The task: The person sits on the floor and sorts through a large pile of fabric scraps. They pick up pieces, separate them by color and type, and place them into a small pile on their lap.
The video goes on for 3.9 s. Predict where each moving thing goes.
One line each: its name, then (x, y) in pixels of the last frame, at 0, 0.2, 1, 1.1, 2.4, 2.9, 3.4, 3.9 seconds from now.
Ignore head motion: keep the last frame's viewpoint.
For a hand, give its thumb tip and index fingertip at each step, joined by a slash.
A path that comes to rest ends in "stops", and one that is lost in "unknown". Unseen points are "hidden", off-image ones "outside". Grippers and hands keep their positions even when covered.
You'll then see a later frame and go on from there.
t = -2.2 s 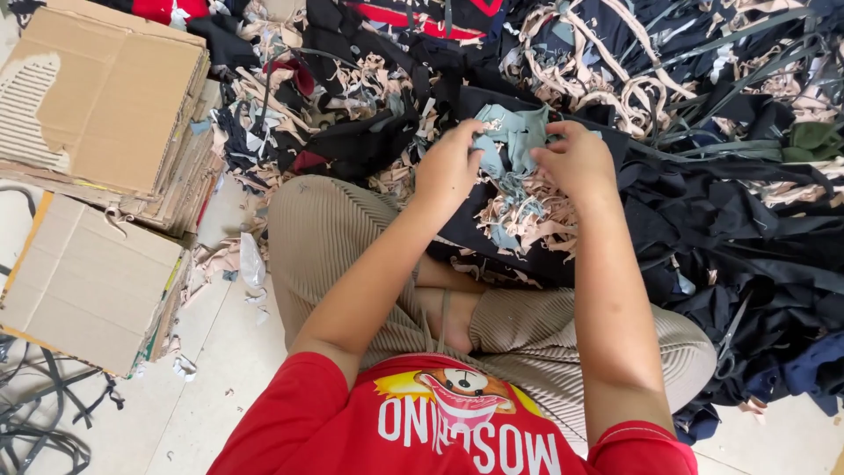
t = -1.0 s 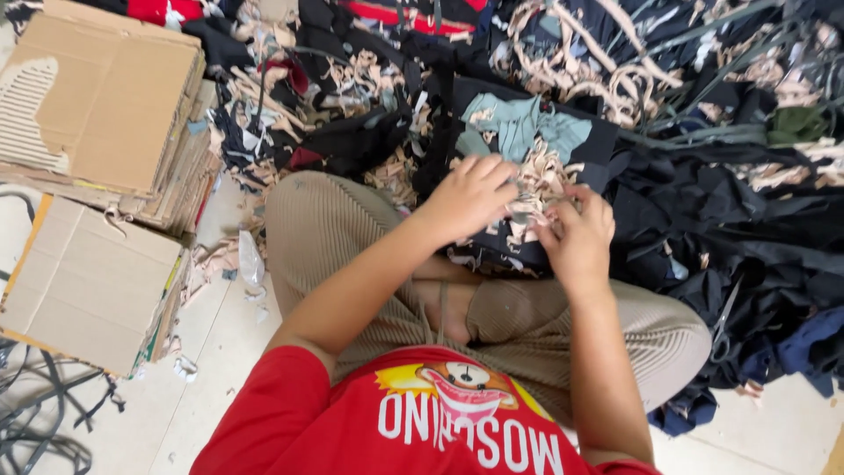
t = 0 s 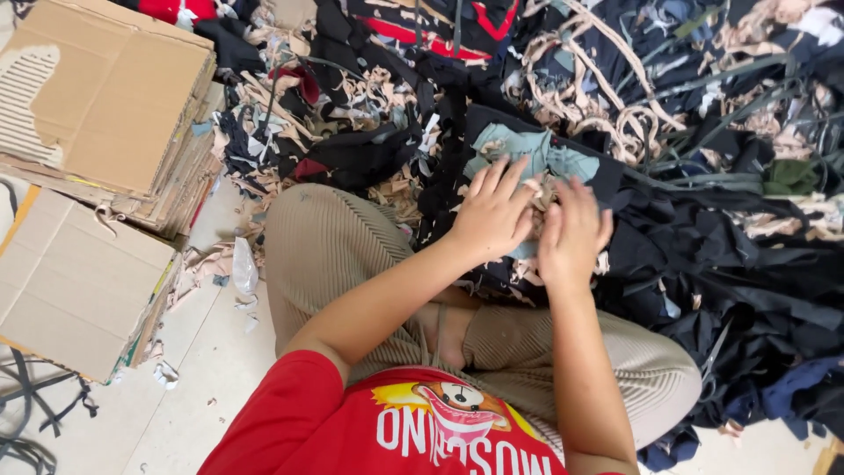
bunch of long beige fabric strips: hidden hidden outside outside hidden (649, 97) (523, 200) (528, 193)
left hand: (530, 211)/(536, 183) (530, 196)/(534, 160) (578, 211)/(588, 163) (583, 214)/(566, 183) (733, 98)/outside (583, 145)/(585, 73) (494, 177)/(509, 164) (526, 243)/(524, 234)
right hand: (550, 205)/(556, 180) (538, 194)/(557, 165) (616, 152)/(620, 129) (641, 128)/(652, 105) unknown

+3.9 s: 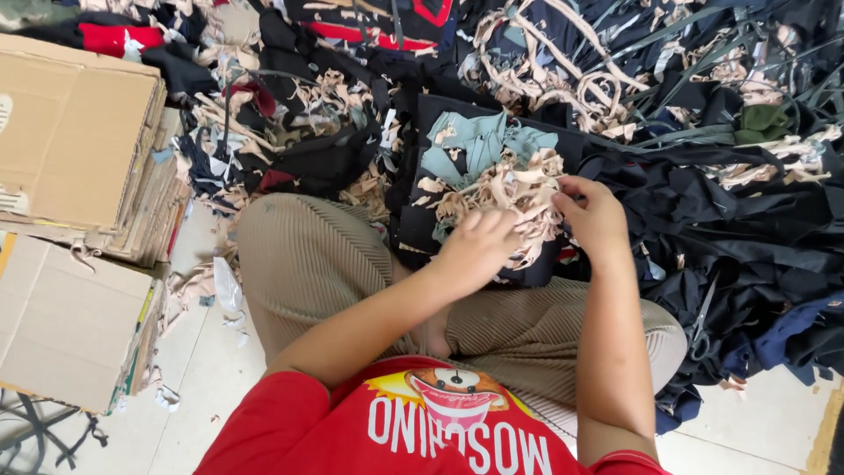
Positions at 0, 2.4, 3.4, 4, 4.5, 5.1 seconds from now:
bunch of long beige fabric strips: (512, 198) (514, 252) stops
black fabric strip: hidden hidden (502, 179) (541, 123) (455, 240) (444, 238)
left hand: (516, 250)/(514, 242) (470, 158)/(477, 136) (511, 144)/(508, 128) (543, 152)/(535, 104) (457, 261)/(448, 241) (439, 278)/(435, 251)

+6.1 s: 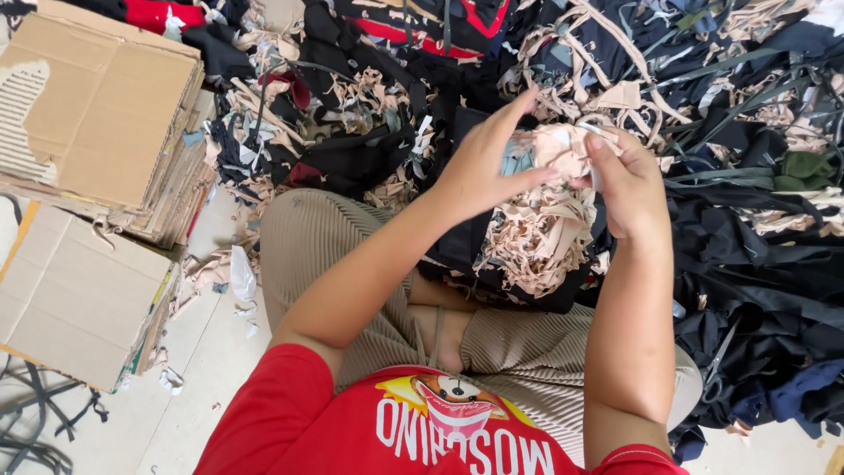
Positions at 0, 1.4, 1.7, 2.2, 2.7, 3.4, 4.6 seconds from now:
small wad of pale pink scraps: (564, 152) (523, 165) (542, 163) (542, 163) (542, 163) (542, 163) hidden
bunch of beige and teal scraps: hidden hidden hidden outside (749, 25) outside (556, 186)
left hand: (550, 171)/(539, 103) (500, 212)/(502, 170) (501, 212)/(500, 166) (537, 195)/(559, 152) (632, 141)/(626, 129) (727, 77)/(744, 62) (575, 149)/(564, 120)
right hand: (592, 141)/(588, 129) (532, 134)/(543, 124) (553, 148)/(556, 146) (617, 132)/(614, 125) (728, 30)/(763, 14) outside (566, 187)/(563, 173)

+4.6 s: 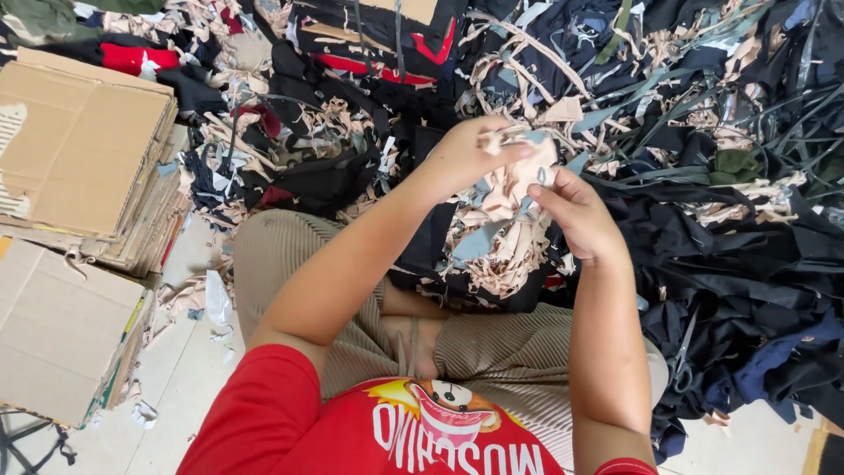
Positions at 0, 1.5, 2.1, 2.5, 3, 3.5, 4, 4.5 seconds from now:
bunch of beige and teal scraps: (514, 182) (487, 199) (491, 196) (517, 178) (500, 204) (501, 197) stops
beige fabric piece: hidden hidden hidden hidden hidden (540, 172) (463, 155) (461, 163)
left hand: (532, 152)/(521, 129) (455, 186)/(454, 163) (475, 188)/(475, 162) (502, 179)/(498, 138) (471, 194)/(479, 163) (543, 214)/(540, 159) (459, 153)/(453, 139) (436, 162)/(436, 157)
right hand: (529, 188)/(526, 175) (559, 200)/(561, 180) (553, 196)/(561, 183) (537, 184)/(538, 168) (525, 223)/(531, 196) (556, 168)/(550, 165) (489, 157)/(496, 141) (490, 163)/(496, 161)

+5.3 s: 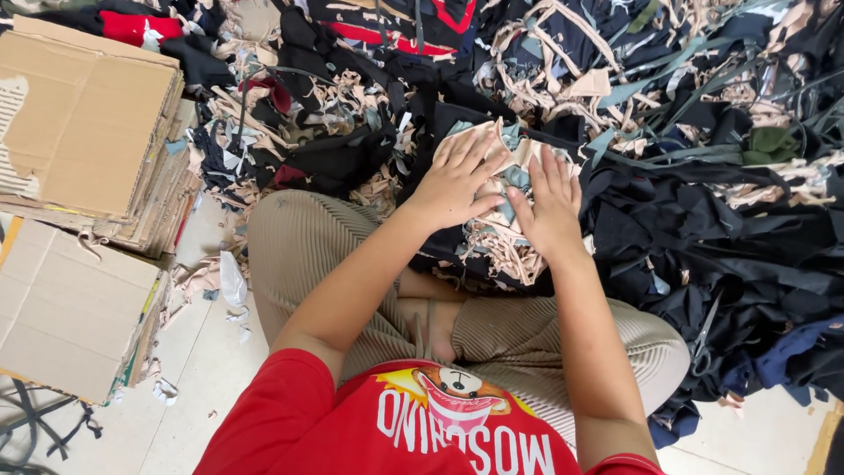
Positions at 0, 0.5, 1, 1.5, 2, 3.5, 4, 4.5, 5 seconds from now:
light blue fabric piece: hidden hidden hidden hidden hidden hidden hidden outside (697, 6)
bunch of navy and olive scraps: hidden hidden hidden hidden hidden (628, 2) outside outside (771, 22)
left hand: (502, 200)/(505, 153) (504, 227)/(510, 182) (454, 258)/(456, 239) (491, 231)/(496, 205) (489, 184)/(493, 155) (594, 13)/outside (559, 10)/outside (565, 23)/(589, 2) outside/(633, 26)
right hand: (512, 189)/(532, 155) (491, 255)/(514, 212) (511, 277)/(515, 263) (525, 231)/(525, 206) (621, 181)/(645, 159) (628, 0)/outside (615, 53)/outside outside (778, 17)/outside

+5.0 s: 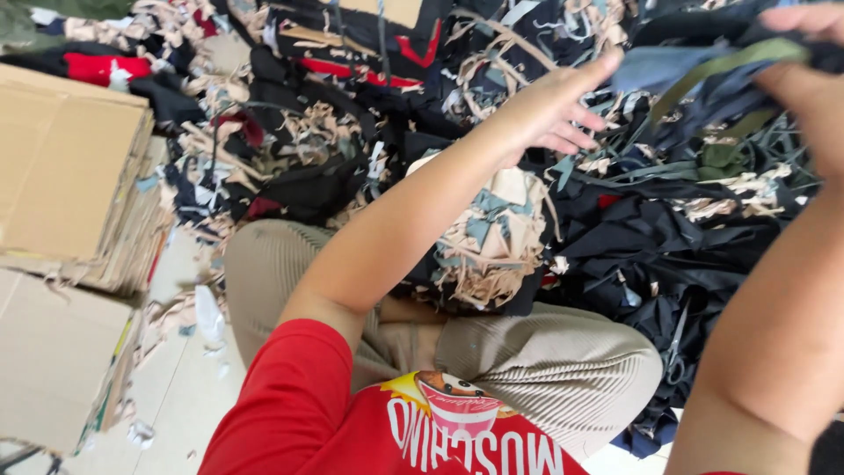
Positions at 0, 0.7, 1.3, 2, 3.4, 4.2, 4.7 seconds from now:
light blue fabric piece: (655, 66) (520, 168) (515, 151) (438, 160) hidden (433, 150) (433, 150)
bunch of navy and olive scraps: (725, 86) (613, 156) (628, 163) (599, 160) (575, 185) (506, 225) (506, 225)
wide black fabric piece: (719, 24) (604, 92) (625, 92) (589, 94) (555, 116) (580, 157) (554, 144)
left hand: (607, 63)/(595, 85) (507, 182)/(517, 124) (485, 152)/(505, 120) (452, 218)/(426, 180) (490, 170)/(487, 140) (615, 123)/(632, 123) (561, 83)/(590, 67)
right hand: (732, 78)/(746, 29) (646, 145)/(665, 102) (663, 155)/(689, 110) (632, 151)/(651, 108) (606, 177)/(615, 130) (578, 182)/(578, 131) (732, 156)/(632, 138)

